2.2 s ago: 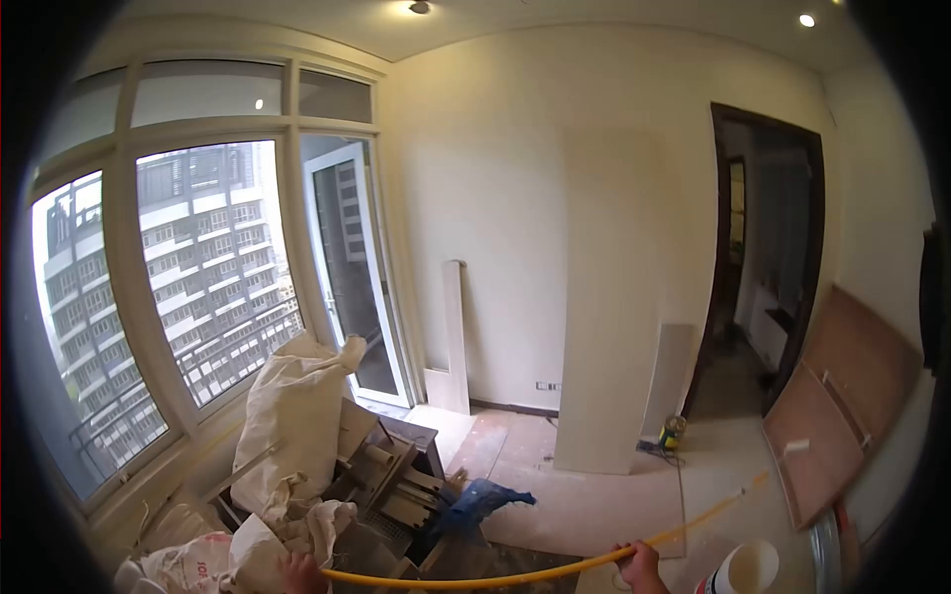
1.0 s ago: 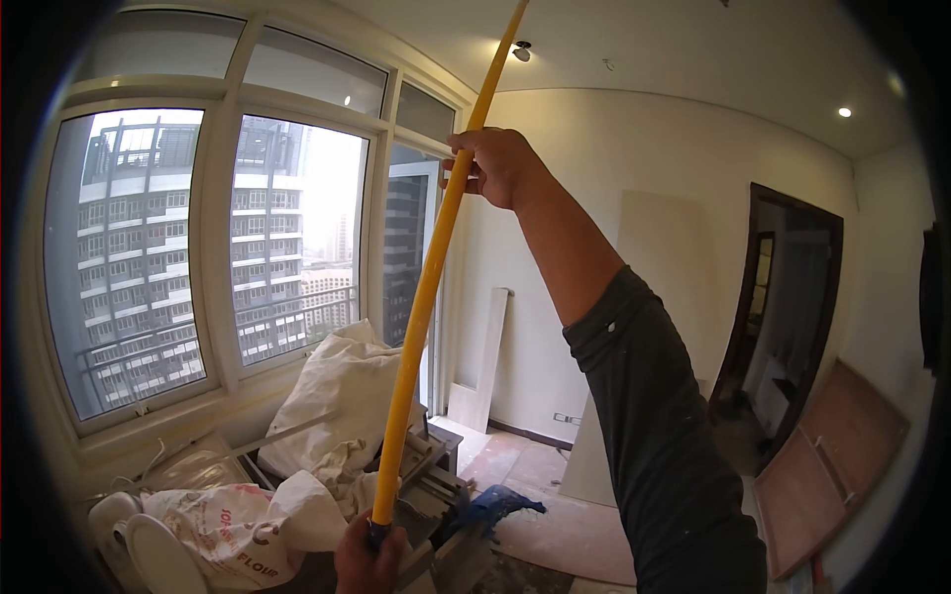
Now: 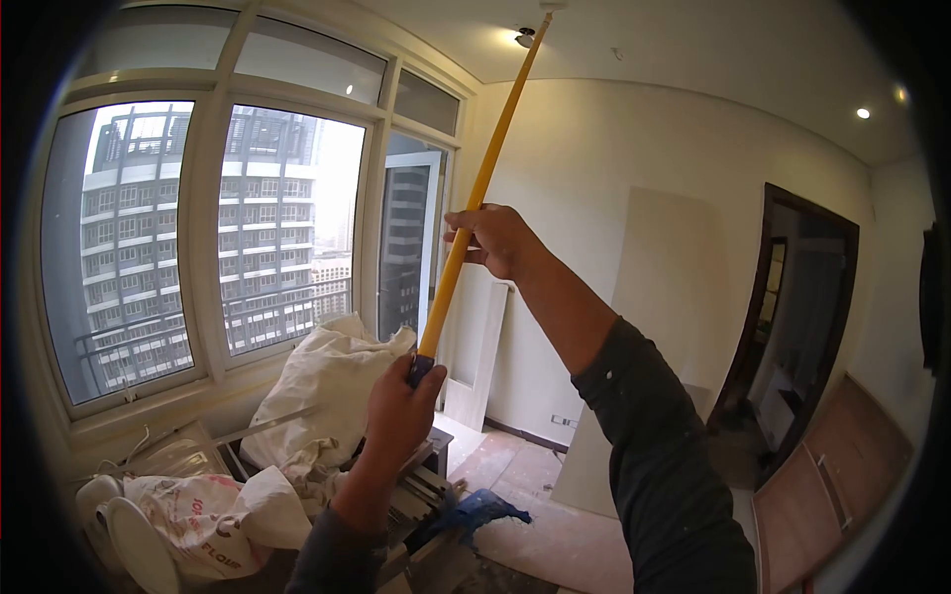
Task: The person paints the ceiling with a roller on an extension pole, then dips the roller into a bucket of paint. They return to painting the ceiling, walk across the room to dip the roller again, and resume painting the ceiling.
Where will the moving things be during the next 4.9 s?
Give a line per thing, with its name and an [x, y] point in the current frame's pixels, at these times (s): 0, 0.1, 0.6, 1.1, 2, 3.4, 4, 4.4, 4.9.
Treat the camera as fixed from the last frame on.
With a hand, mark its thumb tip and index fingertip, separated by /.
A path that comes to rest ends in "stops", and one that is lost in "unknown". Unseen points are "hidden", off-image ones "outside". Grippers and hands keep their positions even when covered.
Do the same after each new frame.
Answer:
paint roller on yellow extension pole: [480, 186] [484, 182] [381, 177] [102, 209] hidden [432, 147] [185, 183] hidden hidden
left hand: [439, 374]/[426, 376] [442, 370]/[430, 374] [332, 488]/[324, 472] outside unknown
right hand: [447, 215]/[452, 217] [448, 213]/[455, 216] [316, 274]/[356, 263] unknown

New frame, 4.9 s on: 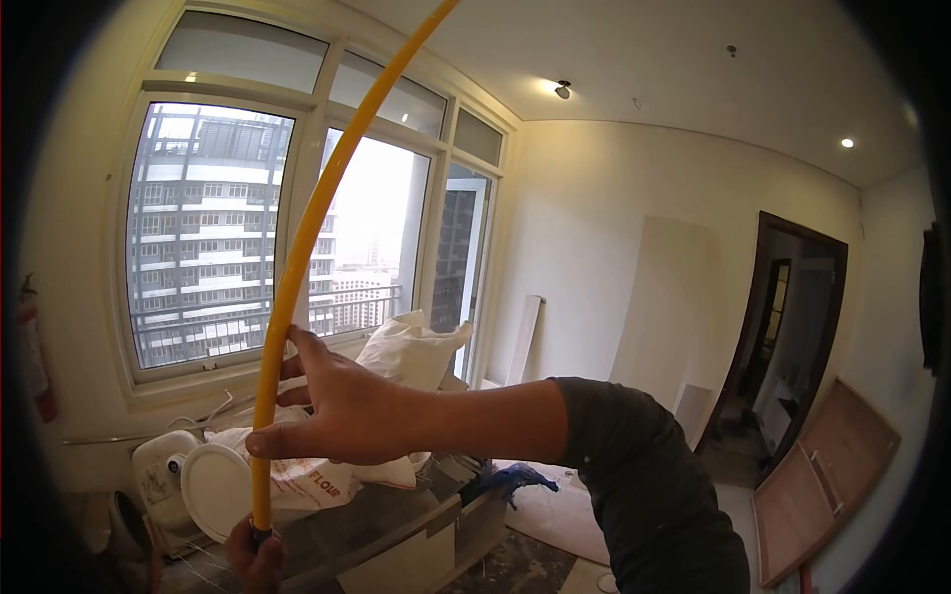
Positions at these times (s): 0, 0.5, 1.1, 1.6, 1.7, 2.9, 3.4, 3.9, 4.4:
paint roller on yellow extension pole: [308, 232] [360, 215] [472, 198] [531, 198] [536, 199] [542, 215] [463, 216] [357, 222] [333, 226]
left hand: [271, 537]/[262, 515] [292, 503]/[287, 478] [399, 374]/[394, 365] [485, 305]/[480, 309] [492, 300]/[487, 306] [496, 336]/[490, 333] [391, 420]/[388, 410] [295, 513]/[287, 487] [275, 523]/[266, 494]
right hand: [252, 443]/[286, 337] [304, 346]/[337, 293] [440, 222]/[439, 229] [507, 205]/[504, 213] [514, 205]/[510, 214] [520, 230]/[517, 234] [428, 272]/[436, 254] [291, 400]/[339, 302] [281, 411]/[316, 307]

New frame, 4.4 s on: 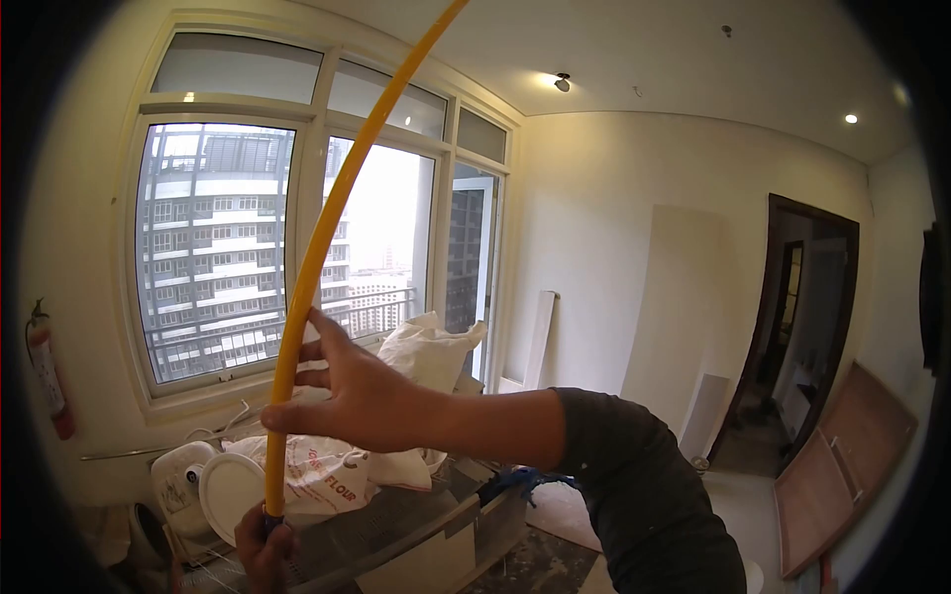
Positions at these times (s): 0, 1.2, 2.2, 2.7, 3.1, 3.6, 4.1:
paint roller on yellow extension pole: [322, 238] [535, 194] [513, 204] [410, 213] [337, 231] [361, 267] [581, 459]
left hand: [282, 527]/[274, 500] [491, 307]/[487, 308] [467, 333]/[464, 330] [348, 424]/[347, 411] [292, 486]/[289, 464] [305, 554]/[302, 549] outside/[349, 588]
right hand: [270, 420]/[309, 318] [511, 203]/[508, 210] [490, 232]/[487, 231] [360, 291]/[385, 265] [268, 371]/[321, 294] [332, 318]/[356, 285] [599, 431]/[602, 430]

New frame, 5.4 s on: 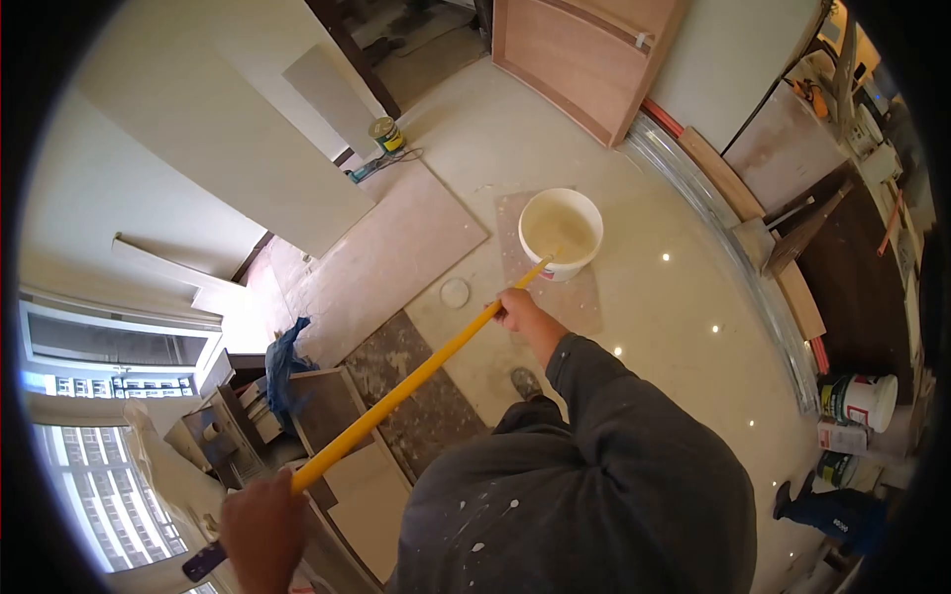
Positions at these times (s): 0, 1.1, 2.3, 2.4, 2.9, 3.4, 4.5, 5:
paint roller on yellow extension pole: [441, 356] [433, 322] [452, 372] [449, 373] [447, 425] [449, 513] [463, 502] outside
left hand: [299, 505]/[282, 479] [259, 473]/[240, 449] [305, 568]/[293, 558] [301, 565]/[289, 557] outside outside outside unknown
right hand: [496, 294]/[496, 295] [482, 280]/[481, 283] [468, 341]/[468, 345] [471, 338]/[471, 341] [468, 374]/[470, 375] [467, 447]/[467, 445] [474, 443]/[476, 438] unknown

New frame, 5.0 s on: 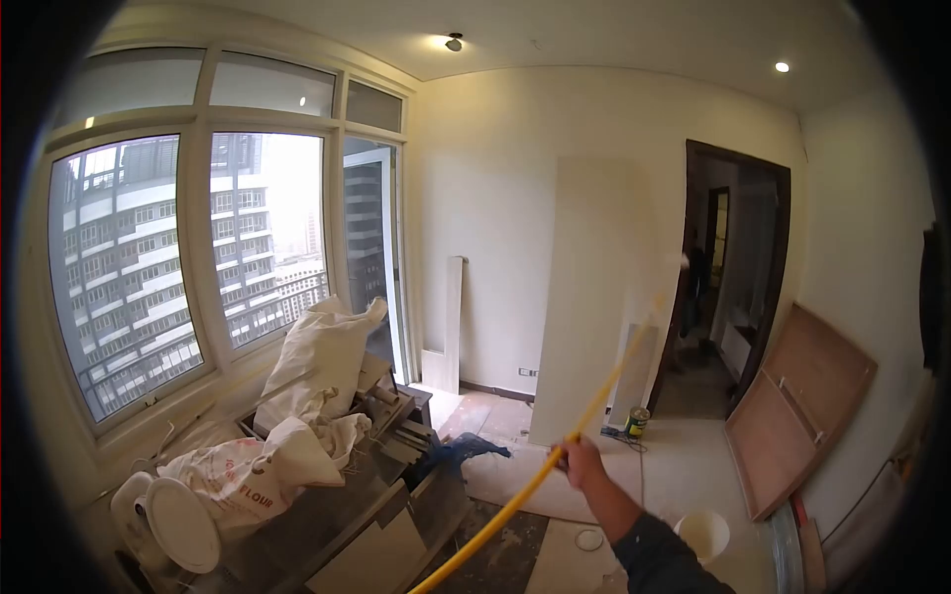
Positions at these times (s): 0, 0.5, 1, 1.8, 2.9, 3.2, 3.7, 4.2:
paint roller on yellow extension pole: [527, 562] [426, 477] [252, 227] [402, 161] [417, 176] [364, 172] [195, 210] [83, 285]

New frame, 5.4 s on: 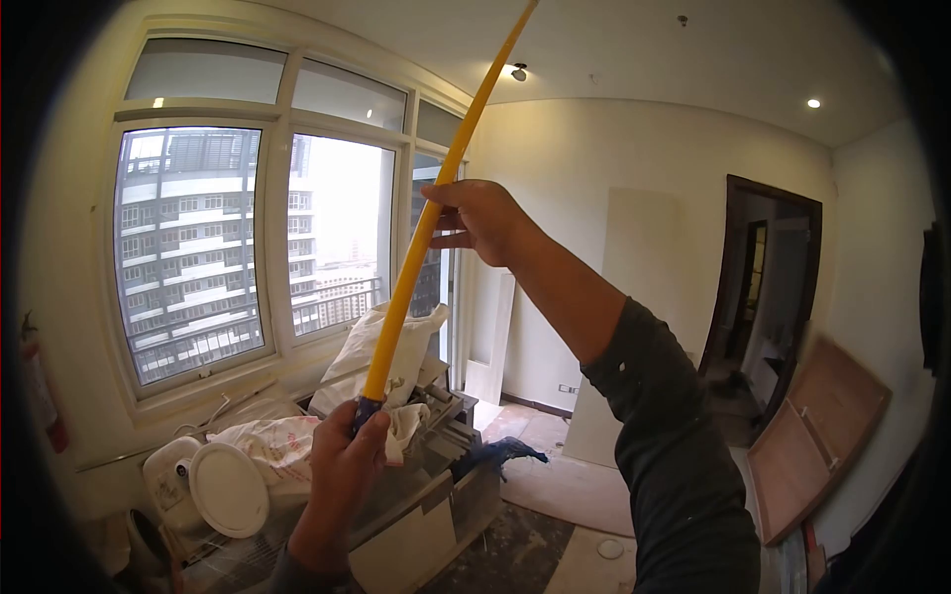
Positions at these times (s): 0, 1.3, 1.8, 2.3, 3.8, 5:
paint roller on yellow extension pole: [447, 172] [545, 188] [515, 200] [435, 212] [387, 205] [524, 180]
left hand: [381, 415]/[385, 406] [527, 264]/[526, 277] [482, 323]/[483, 327] [387, 428]/[390, 422] [333, 440]/[342, 430] [498, 263]/[499, 274]
right hand: [426, 188]/[427, 201] [536, 183]/[535, 188] [501, 211]/[497, 215] [405, 259]/[418, 248] [355, 236]/[365, 242] [508, 182]/[508, 189]

